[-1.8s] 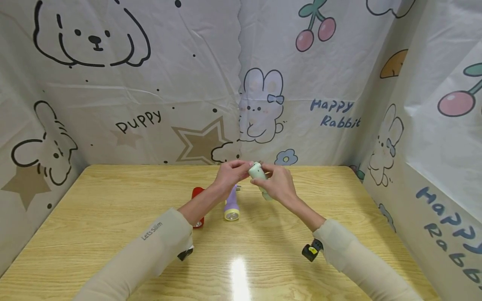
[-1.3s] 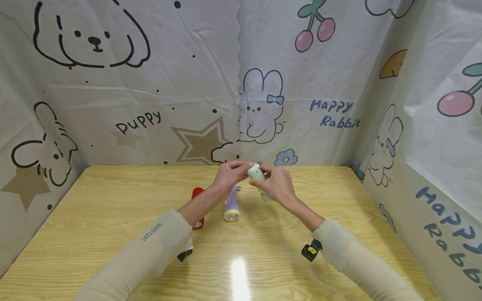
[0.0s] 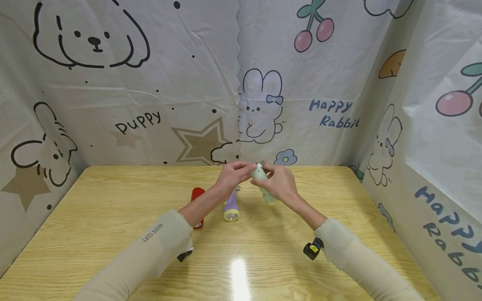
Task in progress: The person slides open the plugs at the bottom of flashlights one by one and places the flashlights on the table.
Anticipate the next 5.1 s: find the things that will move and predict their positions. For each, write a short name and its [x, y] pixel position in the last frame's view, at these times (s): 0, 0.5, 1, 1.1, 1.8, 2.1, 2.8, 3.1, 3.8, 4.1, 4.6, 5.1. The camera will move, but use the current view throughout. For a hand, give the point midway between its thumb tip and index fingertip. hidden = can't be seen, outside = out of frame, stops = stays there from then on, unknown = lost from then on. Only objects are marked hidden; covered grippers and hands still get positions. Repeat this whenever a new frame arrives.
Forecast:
mint green flashlight: [264, 183] [266, 186] [264, 187] [265, 187] [265, 189] [264, 189] [265, 190] stops
left hand: [250, 166] [253, 170] [252, 171] [252, 171] [253, 173] [252, 173] [253, 175] [253, 175] [253, 176] stops
right hand: [250, 176] [252, 177] [251, 177] [251, 177] [252, 179] [252, 180] [253, 182] [254, 183] [254, 184] stops

